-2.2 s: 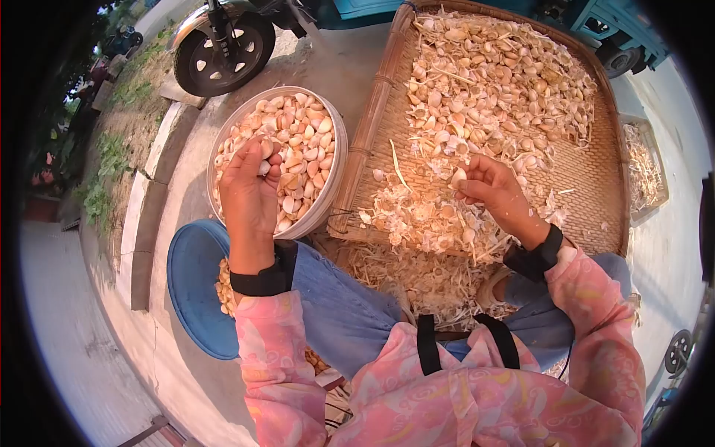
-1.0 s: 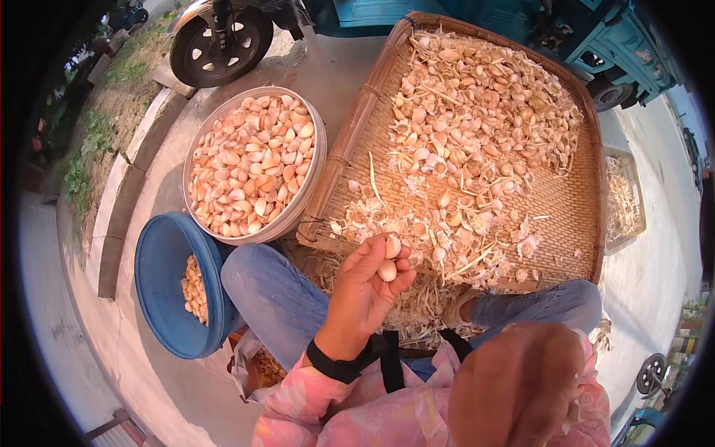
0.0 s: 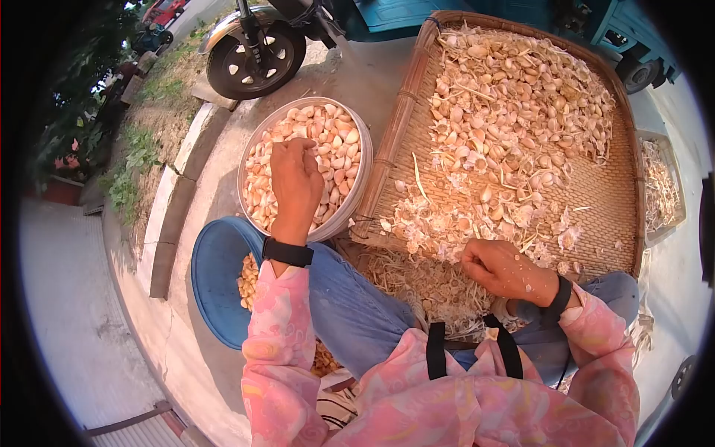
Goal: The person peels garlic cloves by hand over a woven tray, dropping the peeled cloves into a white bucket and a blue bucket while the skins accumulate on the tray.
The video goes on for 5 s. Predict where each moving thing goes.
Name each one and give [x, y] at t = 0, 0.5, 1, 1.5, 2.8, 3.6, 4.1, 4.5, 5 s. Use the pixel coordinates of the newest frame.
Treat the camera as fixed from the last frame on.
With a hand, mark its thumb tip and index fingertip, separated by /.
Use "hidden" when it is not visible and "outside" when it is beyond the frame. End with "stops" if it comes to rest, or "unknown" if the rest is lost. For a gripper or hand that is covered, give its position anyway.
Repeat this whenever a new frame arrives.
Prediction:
left hand: [312, 155]/[312, 143] [311, 149]/[300, 133] [494, 181]/[492, 173] [446, 167]/[447, 159] [410, 296]/[436, 250] outside outside outside outside
right hand: [470, 265]/[474, 262] [496, 259]/[498, 255] [504, 258]/[502, 254] [510, 217]/[507, 210] [473, 170]/[469, 169] [457, 139]/[456, 134] [451, 170]/[443, 155] [452, 157]/[454, 149] [467, 164]/[461, 158]

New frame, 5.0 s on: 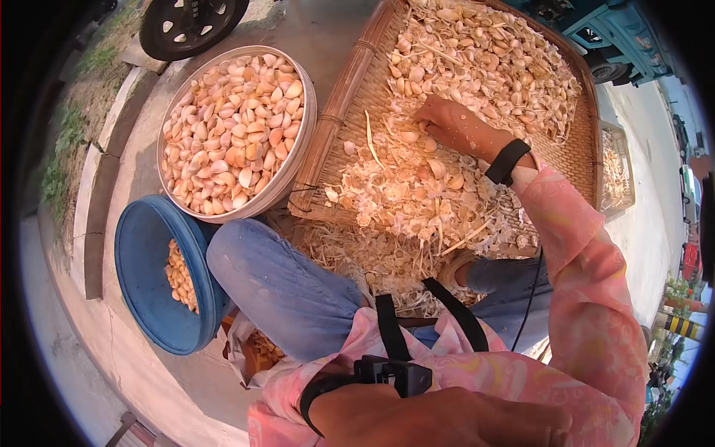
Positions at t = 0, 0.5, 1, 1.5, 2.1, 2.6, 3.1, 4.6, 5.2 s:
tan garlic clove: hidden [454, 129] hidden hidden [323, 171] hidden hidden hidden hidden
peach garlic clove: [408, 136] [408, 136] [424, 143] [410, 143] [299, 200] [316, 250] [361, 358] hidden hidden
right hand: [428, 128]/[421, 121] [457, 142]/[453, 132] [592, 388]/[586, 383] [649, 394]/[626, 407] [334, 182]/[311, 151] [433, 153]/[431, 145] [405, 136]/[403, 126] [429, 160]/[435, 149] [439, 124]/[440, 120]

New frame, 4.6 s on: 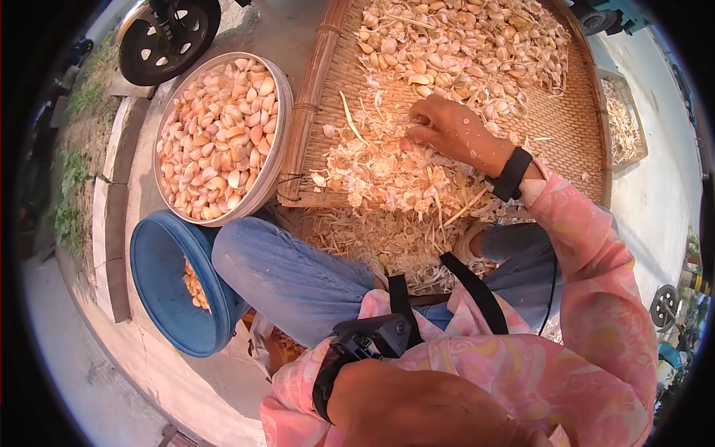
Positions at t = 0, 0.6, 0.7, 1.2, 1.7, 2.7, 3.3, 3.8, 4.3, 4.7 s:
slim pale garlic clove: hidden hidden [387, 70] [387, 70] [390, 96] [394, 145] hidden hidden hidden hidden
orange garlic clove: hidden hidden hidden hidden hidden hidden [419, 64] [418, 106] [431, 154] [425, 163]
left hand: outside outside outside [234, 126]/[228, 109] [434, 102]/[433, 94] [380, 142]/[391, 128] [231, 123]/[237, 110] [408, 112]/[406, 103] [433, 157]/[434, 151] [420, 165]/[425, 165]
right hand: [411, 129]/[416, 117] [418, 91]/[418, 86] [415, 68]/[414, 65] [424, 91]/[423, 79] [464, 83]/[456, 78] [415, 116]/[404, 102] [443, 77]/[440, 69] [429, 105]/[423, 96] [438, 158]/[438, 145] [434, 173]/[438, 164]

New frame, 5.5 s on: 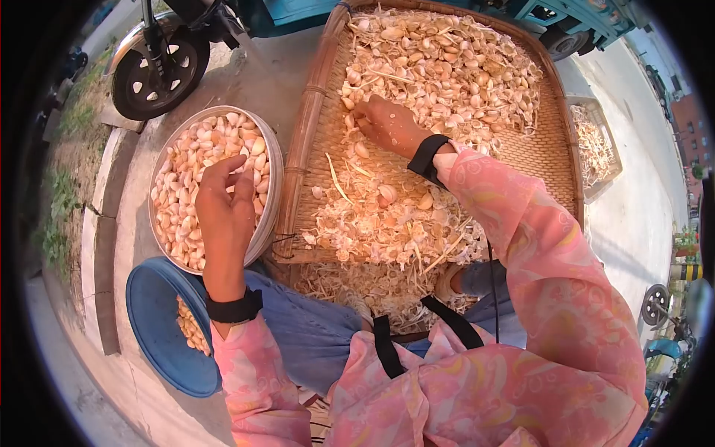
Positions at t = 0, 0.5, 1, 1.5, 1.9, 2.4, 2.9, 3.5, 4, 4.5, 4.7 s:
whitish garlic clove: hidden hidden [396, 147] [398, 253] hidden hidden hidden hidden hidden hidden hidden
small pale garlic clove: hidden hidden [446, 168] [339, 168] hidden hidden hidden hidden hidden hidden hidden
orange and white garlic clove: hidden hidden hidden hidden hidden hidden hidden [409, 235] [486, 322] hidden hidden
left hand: [249, 178]/[242, 158] [375, 133]/[372, 124] [396, 146]/[393, 131] [387, 257]/[395, 233] outside outside [179, 206]/[187, 191] [397, 219]/[408, 205] [465, 313]/[489, 273] unknown
right hand: [363, 124]/[361, 116] [418, 155]/[408, 145] [448, 166]/[437, 160] [338, 169]/[332, 164] [374, 125]/[372, 119] [380, 134]/[385, 128] [381, 162]/[377, 152] [415, 243]/[411, 229] [410, 177]/[403, 165] unknown

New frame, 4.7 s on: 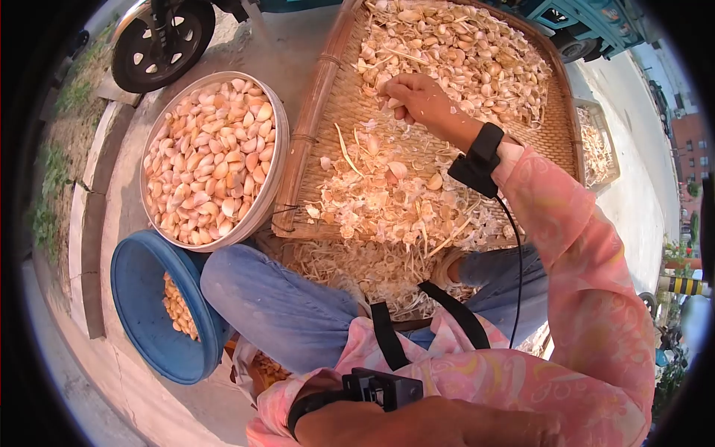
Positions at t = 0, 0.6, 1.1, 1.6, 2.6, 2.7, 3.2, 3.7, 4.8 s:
pinkish garlic clove: hidden hidden hidden hidden hidden hidden [391, 150] [399, 177] hidden
right hand: [386, 87]/[381, 95] [378, 151]/[376, 137] [416, 189]/[414, 175] [426, 166]/[422, 175] unknown

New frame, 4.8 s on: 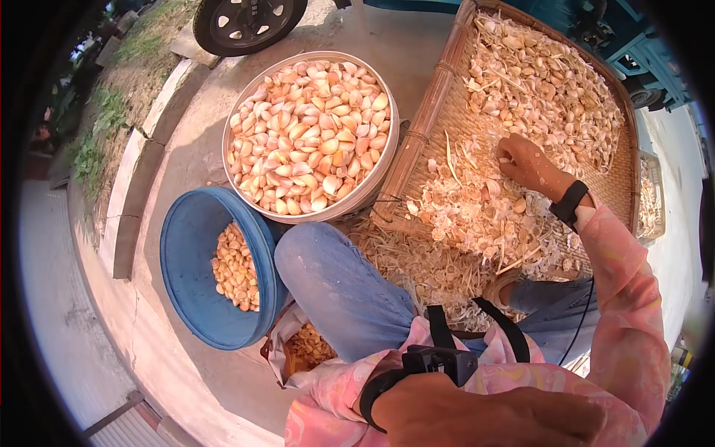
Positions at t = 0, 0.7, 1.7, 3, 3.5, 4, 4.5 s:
right hand: [502, 162]/[504, 156] [440, 140]/[429, 139] [531, 159]/[532, 152] [522, 178]/[522, 170] [550, 200]/[544, 196] [527, 144]/[527, 136] [518, 172]/[520, 167]

